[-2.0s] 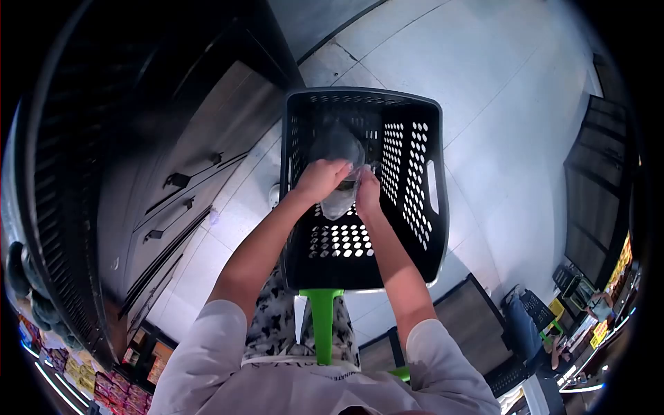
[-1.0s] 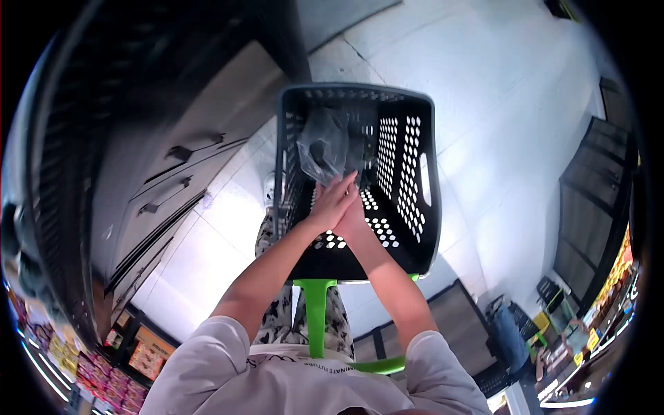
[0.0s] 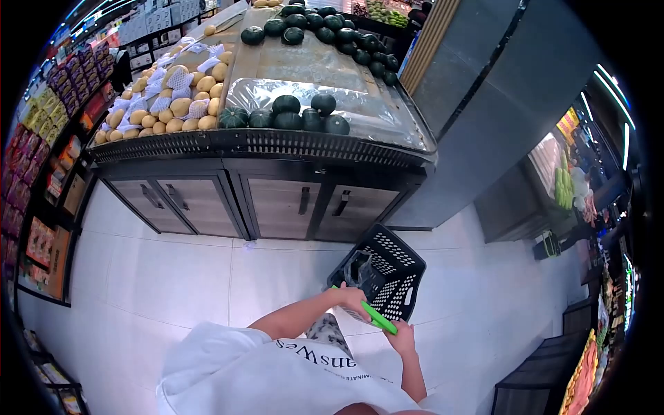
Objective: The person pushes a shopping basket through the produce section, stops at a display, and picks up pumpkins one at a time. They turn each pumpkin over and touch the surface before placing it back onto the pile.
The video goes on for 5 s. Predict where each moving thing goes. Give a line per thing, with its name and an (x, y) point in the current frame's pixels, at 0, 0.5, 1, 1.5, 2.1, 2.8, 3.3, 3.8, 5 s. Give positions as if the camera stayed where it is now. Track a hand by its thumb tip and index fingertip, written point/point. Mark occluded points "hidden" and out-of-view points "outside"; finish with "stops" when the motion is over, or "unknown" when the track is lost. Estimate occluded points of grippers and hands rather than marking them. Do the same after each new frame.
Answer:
black shopping basket with green handle: (378, 278) (360, 304) (353, 317) (330, 322) (292, 313) (227, 303) (181, 293) (140, 278) (77, 238)
left hand: (367, 322)/(358, 310) (350, 369)/(336, 356) (395, 387)/(394, 361) (404, 347)/(391, 330) (367, 318)/(349, 306) (287, 308)/(270, 298) (221, 299)/(202, 290) (157, 282)/(141, 274) (63, 257)/(62, 247)
right hand: (381, 333)/(387, 328) (372, 370)/(373, 362) (399, 376)/(393, 373) (403, 329)/(394, 324) (358, 301)/(354, 297) (281, 291)/(279, 282) (220, 281)/(220, 272) (159, 266)/(160, 259) (70, 251)/(73, 249)

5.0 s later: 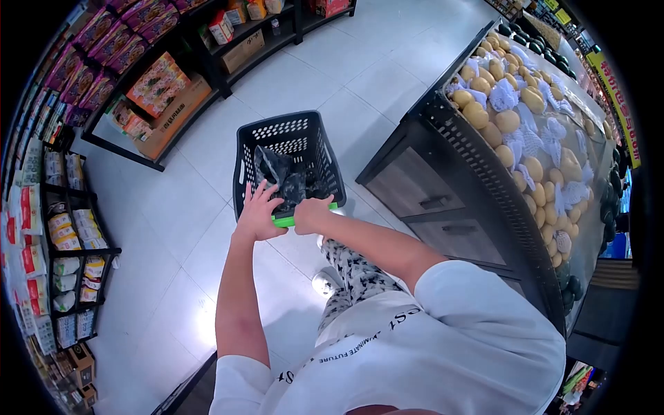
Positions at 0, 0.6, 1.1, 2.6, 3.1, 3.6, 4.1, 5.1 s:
black shopping basket with green handle: (287, 166) (305, 64) (342, 17) outside (448, 2) (461, 6) (465, 3) (466, 1)
left hand: (284, 230)/(282, 203) (268, 114)/(279, 98) (312, 43)/(324, 37) (419, 7)/(426, 9) (435, 8)/(440, 9) (446, 9)/(450, 9) (448, 5)/(452, 7) (451, 2)/(456, 6)
right hand: (307, 227)/(308, 218) (280, 123)/(288, 126) (318, 51)/(326, 57) (423, 11)/(424, 15) (438, 11)/(440, 15) (450, 11)/(452, 14) (454, 6)/(460, 7) outside

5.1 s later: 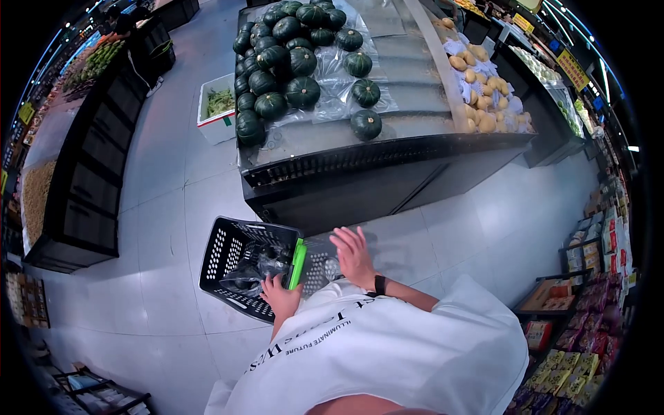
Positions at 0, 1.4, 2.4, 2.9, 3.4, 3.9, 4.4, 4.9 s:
black shopping basket with green handle: (252, 268) (182, 222) (160, 160) (167, 139) (180, 138) (194, 88) stops
dark green pumpkin: (365, 124) (365, 124) (365, 124) (365, 124) (365, 124) (368, 124) (369, 118) (343, 101)
left hand: (302, 286)/(280, 275) (197, 263)/(188, 245) (145, 198)/(148, 182) (150, 169)/(156, 155) (150, 162)/(160, 156) (224, 57)/(242, 44) (319, 75)/(339, 81) (306, 66)/(327, 73)
right hand: (338, 252)/(332, 238) (205, 230)/(199, 219) (150, 184)/(158, 188) (155, 156)/(162, 156) (192, 81)/(200, 80) (334, 110)/(371, 110) (357, 120)/(392, 127) (335, 82)/(341, 89)

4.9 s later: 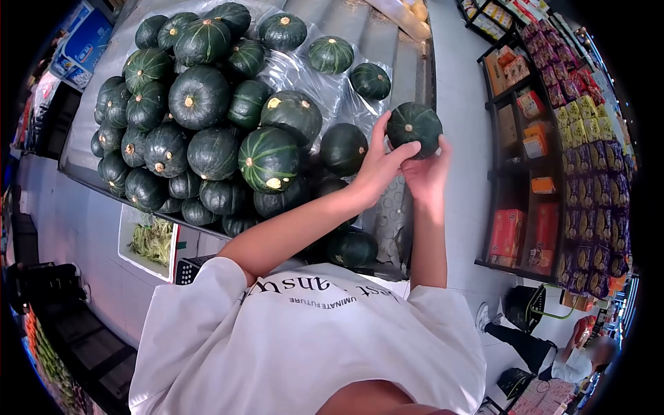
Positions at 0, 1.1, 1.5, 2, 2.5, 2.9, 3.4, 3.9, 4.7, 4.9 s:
dark green pumpkin: (414, 129) (221, 246) (202, 248) (225, 233) (337, 248) (339, 239) (336, 221) (211, 207) (79, 164) (85, 163)
left hand: (416, 146)/(388, 115) (183, 286)/(166, 215) (163, 259)/(170, 226) (224, 273)/(192, 202) (322, 285)/(335, 212) (326, 280)/(332, 204) (318, 263)/(310, 205) (183, 257)/(146, 205) (79, 183)/(60, 168) (83, 181)/(67, 167)
right hand: (440, 134)/(415, 121) (224, 294)/(233, 243) (203, 288)/(208, 241) (227, 274)/(245, 220) (343, 278)/(370, 238) (347, 262)/(366, 217) (349, 253)/(365, 184) (205, 243)/(248, 161) (63, 176)/(75, 145) (70, 173)/(79, 148)

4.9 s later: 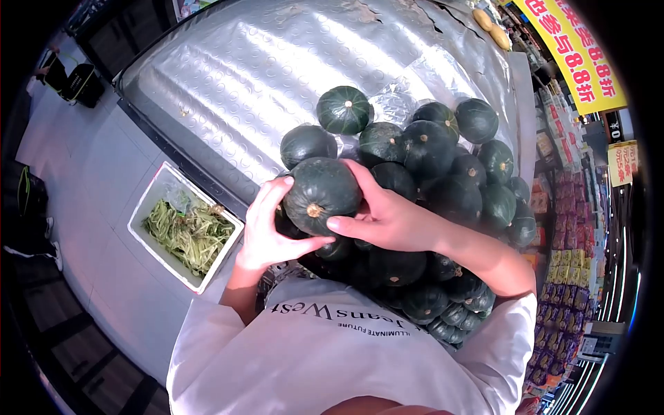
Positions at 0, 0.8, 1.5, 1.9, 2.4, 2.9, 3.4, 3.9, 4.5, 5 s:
dark green pumpkin: (322, 196) (250, 167) stops
dark green striped pumpkin: (507, 250) (507, 250) (507, 250) (507, 250) (509, 248) (525, 258) (538, 299) (487, 296) (285, 110) (260, 122)
left hand: (326, 238)/(291, 180) (265, 193)/(238, 146) (376, 195)/(368, 206) (499, 279)/(521, 273) (529, 270)/(537, 256) (532, 272)/(524, 248) (545, 302)/(542, 292) (490, 341)/(514, 263) (288, 85)/(285, 87) (260, 104)/(263, 102)
right hand: (336, 225)/(337, 168) (260, 176)/(265, 149) (452, 273)/(448, 273) (530, 305)/(544, 291) (509, 259)/(518, 251) (525, 267)/(533, 254) (545, 315)/(553, 295) (484, 341)/(507, 279) (275, 147)/(321, 87) (265, 146)/(282, 105)

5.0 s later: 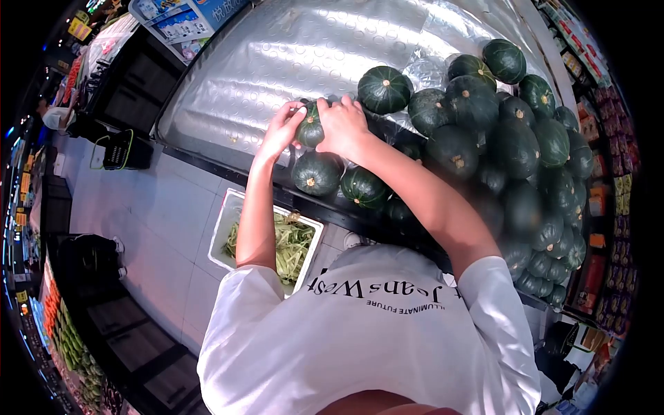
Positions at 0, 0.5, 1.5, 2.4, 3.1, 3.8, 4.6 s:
dark green striped pumpkin: (572, 165) (572, 165) (573, 167) (607, 217) (468, 220) (318, 64) (323, 68)
left hand: (304, 109)/(305, 106) (362, 129)/(323, 72) (588, 187)/(586, 166) (627, 212)/(621, 216) (453, 204)/(466, 182) (289, 59)/(316, 60) (325, 65)/(321, 45)
right hand: (323, 145)/(324, 103) (393, 86)/(367, 66) (573, 185)/(582, 166) (607, 255)/(630, 217) (486, 254)/(535, 192) (322, 94)/(315, 36) (328, 81)/(325, 47)

